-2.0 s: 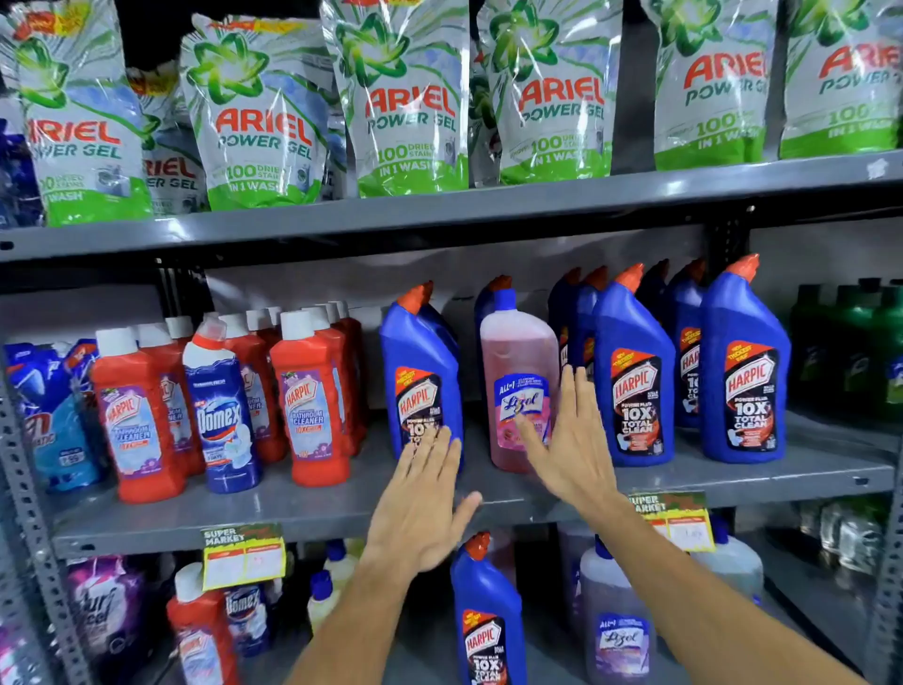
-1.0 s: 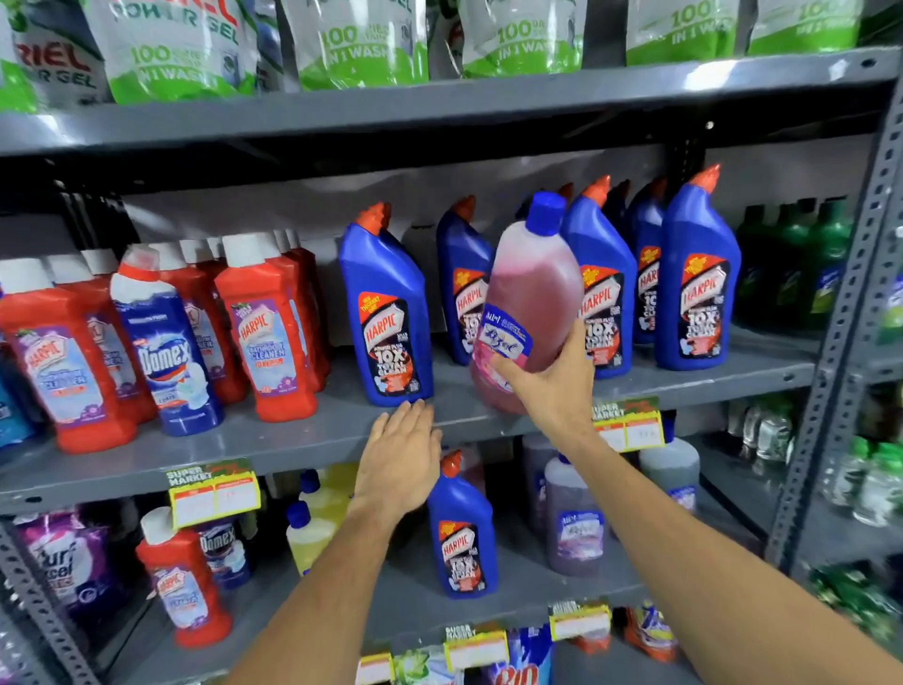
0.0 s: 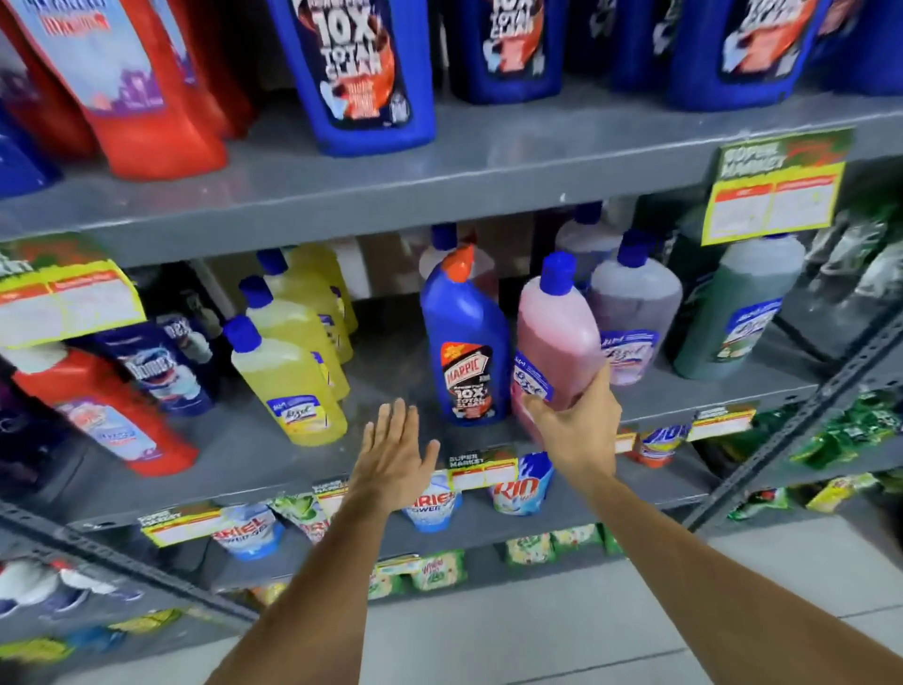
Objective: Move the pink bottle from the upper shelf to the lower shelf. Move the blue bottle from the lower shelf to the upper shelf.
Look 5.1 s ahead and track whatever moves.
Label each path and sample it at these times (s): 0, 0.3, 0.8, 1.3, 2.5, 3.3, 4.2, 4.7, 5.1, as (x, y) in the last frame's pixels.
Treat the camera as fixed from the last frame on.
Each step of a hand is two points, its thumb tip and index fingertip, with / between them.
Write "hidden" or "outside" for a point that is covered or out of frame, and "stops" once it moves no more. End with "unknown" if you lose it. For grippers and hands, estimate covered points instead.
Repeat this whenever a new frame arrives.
pink Lizol bottle: (556, 350) (546, 330) stops
blue Harpic bottle: (466, 343) (466, 343) (466, 343) (465, 341) (627, 256) outside outside outside outside
left hand: (434, 438)/(409, 401) (435, 445)/(417, 409) (433, 441)/(416, 405) (435, 444)/(417, 408) (476, 349)/(458, 266) (426, 181)/(395, 148) (427, 176)/(397, 144) stops
right hand: (524, 397)/(570, 367) (523, 374)/(566, 347) (530, 407)/(556, 392) (467, 409)/(503, 354) (562, 369)/(654, 277) (537, 14)/outside (546, 98)/outside (548, 91)/outside (547, 89)/outside

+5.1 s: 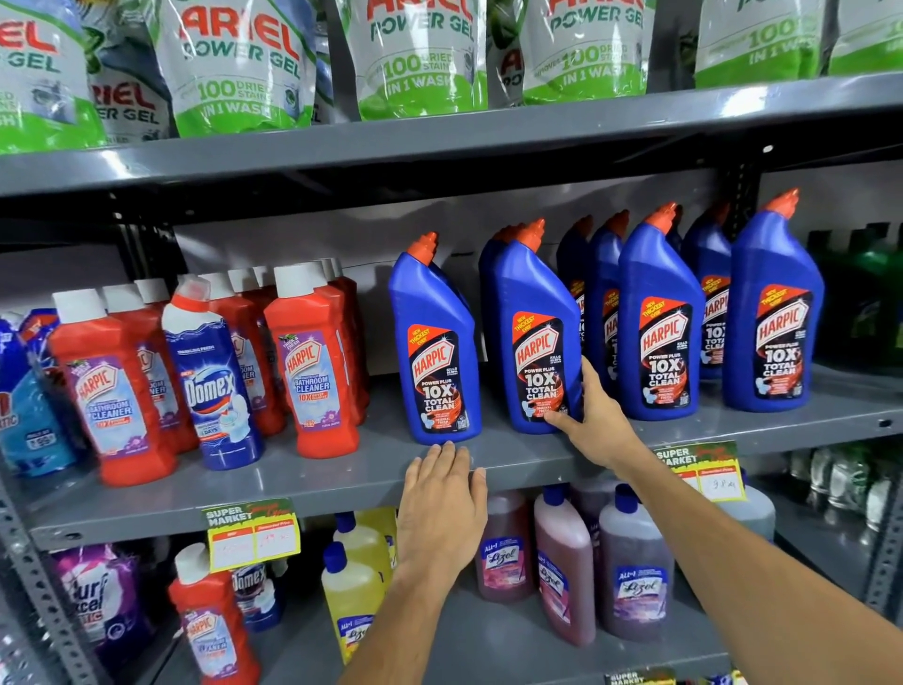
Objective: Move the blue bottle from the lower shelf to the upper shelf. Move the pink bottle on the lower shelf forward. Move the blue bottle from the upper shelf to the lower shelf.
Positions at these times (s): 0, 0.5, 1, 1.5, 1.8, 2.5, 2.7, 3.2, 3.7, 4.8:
pink Lizol bottle: (564, 566) (564, 566) (564, 566) (552, 560) (522, 571) (518, 571) (518, 571) (519, 569) (519, 594) (519, 594)
blue Harpic bottle: (539, 333) (565, 372) stops
left hand: (479, 465)/(460, 439) (479, 477)/(457, 436) (483, 637)/(458, 581) (464, 677)/(439, 633) (463, 675)/(439, 632) (464, 674)/(440, 631) (462, 674)/(439, 631) (463, 674)/(438, 632) (434, 670)/(403, 619) (143, 519)/(109, 482)
right hand: (545, 414)/(575, 354) (555, 414)/(587, 379) (555, 569)/(586, 526) (543, 598)/(579, 576) (531, 619)/(536, 567) (518, 636)/(524, 586) (518, 633)/(523, 588) (517, 630)/(527, 588) (506, 679)/(520, 648) (187, 437)/(245, 377)

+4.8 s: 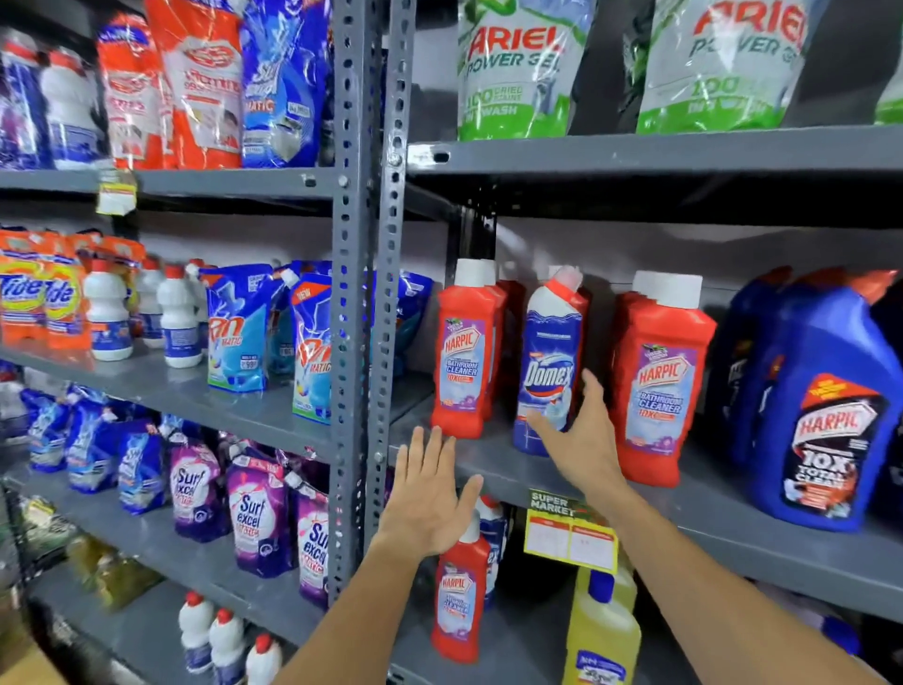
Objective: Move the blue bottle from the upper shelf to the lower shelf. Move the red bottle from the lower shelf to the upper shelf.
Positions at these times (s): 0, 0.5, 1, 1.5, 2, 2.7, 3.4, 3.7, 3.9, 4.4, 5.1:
blue Domex bottle: (550, 366) (567, 373) (548, 536) (512, 618) (520, 577) (519, 567) stops
red Harpic bottle: (460, 590) (460, 590) (460, 590) (460, 590) (460, 590) (460, 590) (499, 628) (500, 650) (502, 609) (570, 361) (558, 370)
left hand: (475, 474)/(445, 429) (473, 475)/(449, 436) (435, 594)/(411, 538) (431, 671)/(412, 621) (427, 673)/(412, 630) (429, 674)/(414, 629) (428, 672)/(411, 629) (416, 669)/(394, 617) (410, 609)/(390, 553) (473, 463)/(453, 426) (472, 467)/(454, 434)
right hand: (530, 415)/(581, 374) (538, 404)/(579, 369) (508, 589)/(536, 523) (493, 663)/(521, 606) (511, 613)/(541, 588) (472, 647)/(495, 614) (488, 677)/(504, 631) outside/(506, 649) (494, 668)/(506, 605) (557, 403)/(576, 370) (543, 461)/(571, 401)

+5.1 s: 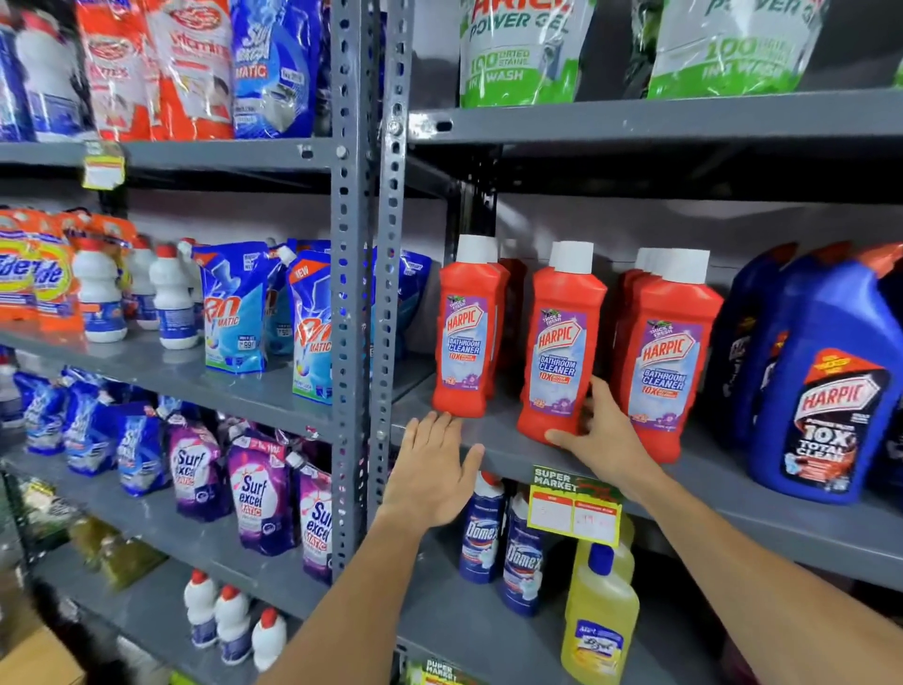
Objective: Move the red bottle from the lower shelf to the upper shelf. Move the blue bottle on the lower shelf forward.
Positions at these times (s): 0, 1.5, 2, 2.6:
blue Domex bottle: (523, 555) (523, 555) (523, 555) (473, 552)
red Harpic bottle: (562, 347) (555, 405) stops
left hand: (475, 444)/(457, 412) (463, 564)/(438, 513) (434, 639)/(414, 596) (433, 640)/(415, 599)
right hand: (546, 438)/(574, 378) (527, 561)/(525, 527) (511, 593)/(551, 557) (474, 604)/(497, 578)

